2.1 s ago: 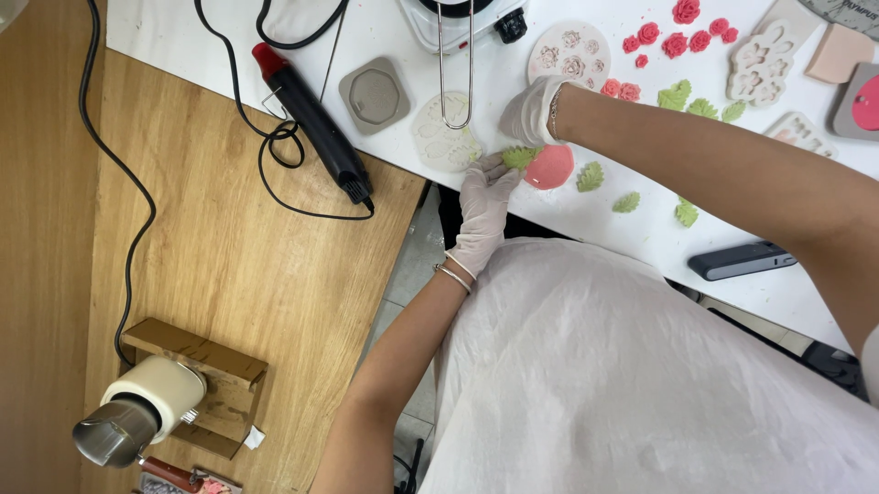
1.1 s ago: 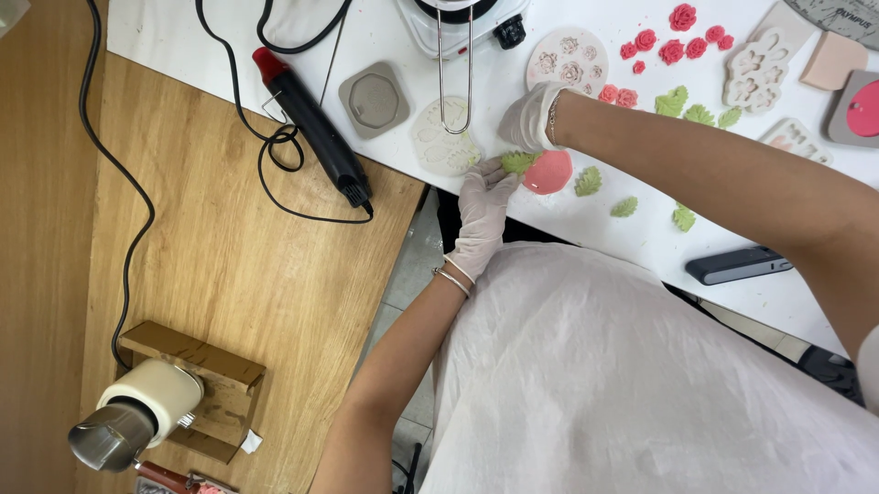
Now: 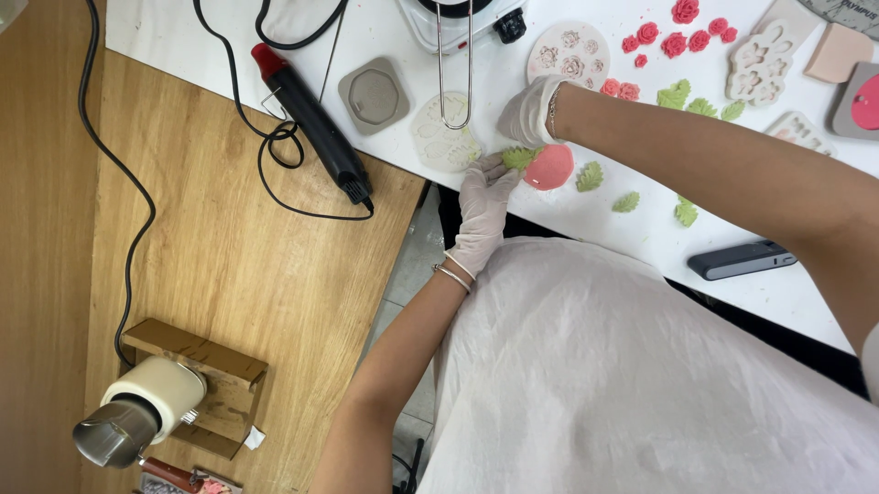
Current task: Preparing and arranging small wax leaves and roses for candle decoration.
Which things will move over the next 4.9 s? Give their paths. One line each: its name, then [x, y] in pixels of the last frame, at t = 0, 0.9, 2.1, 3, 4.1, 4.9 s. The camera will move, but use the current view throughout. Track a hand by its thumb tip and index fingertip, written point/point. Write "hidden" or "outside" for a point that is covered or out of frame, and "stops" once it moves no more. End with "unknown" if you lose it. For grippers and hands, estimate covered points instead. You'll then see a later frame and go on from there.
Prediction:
dark blue handheld fan: [746, 258] [746, 258] [766, 196] [607, 150] [602, 152] [599, 155]
right hand: [533, 133]/[527, 130] [827, 172]/[826, 175] [731, 220]/[758, 208] [611, 193]/[630, 152] [606, 196]/[625, 156] [603, 196]/[621, 158]

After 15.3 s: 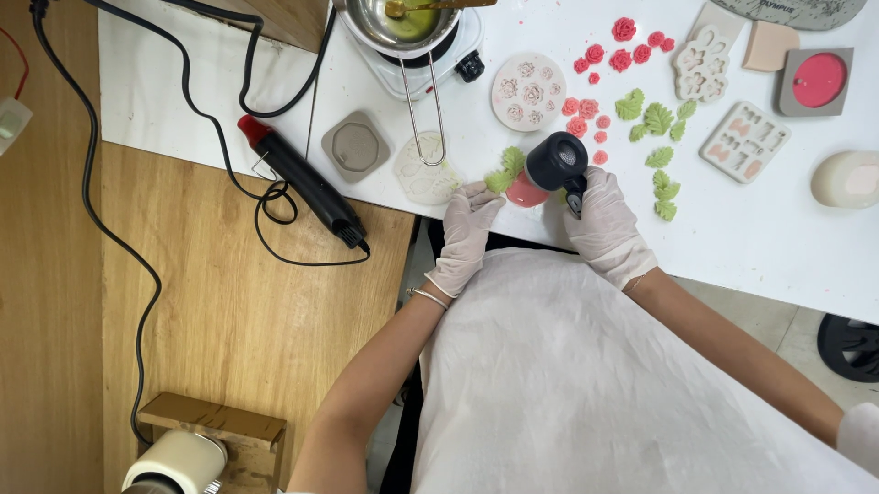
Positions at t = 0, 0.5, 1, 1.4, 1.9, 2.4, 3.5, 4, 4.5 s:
dark blue handheld fan: [562, 169] [562, 169] [561, 168] [561, 168] [561, 167] [562, 167] [571, 202] [557, 206] [578, 204]
left hand: [499, 203]/[483, 184] [499, 202]/[478, 178] [497, 201]/[485, 177] [499, 203]/[485, 178] [491, 195]/[485, 177] [500, 206]/[483, 177] [488, 206]/[482, 164] [492, 205]/[469, 154] [506, 208]/[482, 156]
right hand: [572, 203]/[582, 176] [572, 203]/[583, 175] [571, 204]/[582, 175] [572, 203]/[583, 174] [572, 200]/[582, 174] [572, 201]/[583, 176] [559, 235]/[584, 212] [549, 240]/[574, 214] [570, 238]/[594, 212]

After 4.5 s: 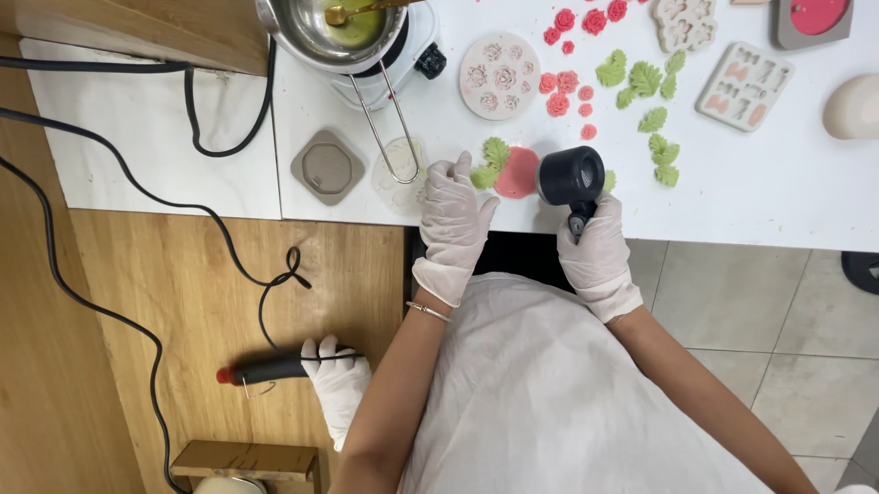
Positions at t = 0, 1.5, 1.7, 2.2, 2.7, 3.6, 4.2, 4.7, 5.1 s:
dark blue handheld fan: [573, 185] [618, 200] [625, 200] [638, 198] [636, 197] [631, 198] [636, 196] [656, 194] [729, 196]
serrated green wax leaf: hidden [565, 175] [563, 172] [559, 165] [526, 135] [527, 139] stops
left hand: [496, 203]/[460, 153] [568, 193]/[547, 156] [577, 176]/[558, 145] [563, 172]/[547, 150] [517, 136]/[523, 110] [517, 138]/[524, 120] [511, 134]/[516, 119] [518, 123]/[504, 113] [488, 197]/[480, 185]
right hand: [571, 223]/[592, 191] [608, 239]/[635, 208] [615, 236]/[643, 208] [627, 233]/[654, 207] [627, 234]/[652, 208] [625, 235]/[649, 207] [626, 232]/[651, 205] [639, 231]/[669, 208] [691, 227]/[722, 215]

